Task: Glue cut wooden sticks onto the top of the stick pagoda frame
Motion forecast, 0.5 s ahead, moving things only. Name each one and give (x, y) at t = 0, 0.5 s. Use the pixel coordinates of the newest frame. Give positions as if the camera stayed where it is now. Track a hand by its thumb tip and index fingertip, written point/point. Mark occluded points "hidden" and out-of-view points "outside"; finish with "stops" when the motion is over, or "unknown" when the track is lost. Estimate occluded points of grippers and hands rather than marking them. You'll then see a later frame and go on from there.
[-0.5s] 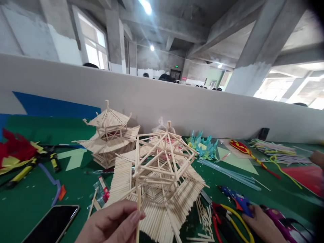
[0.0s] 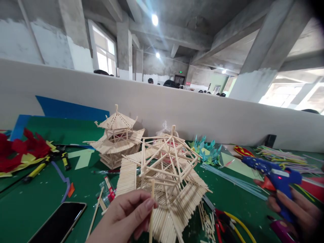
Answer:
blue hot glue gun: (243, 186) (238, 145)
left hand: (157, 196)/(157, 204) (156, 190)/(158, 197)

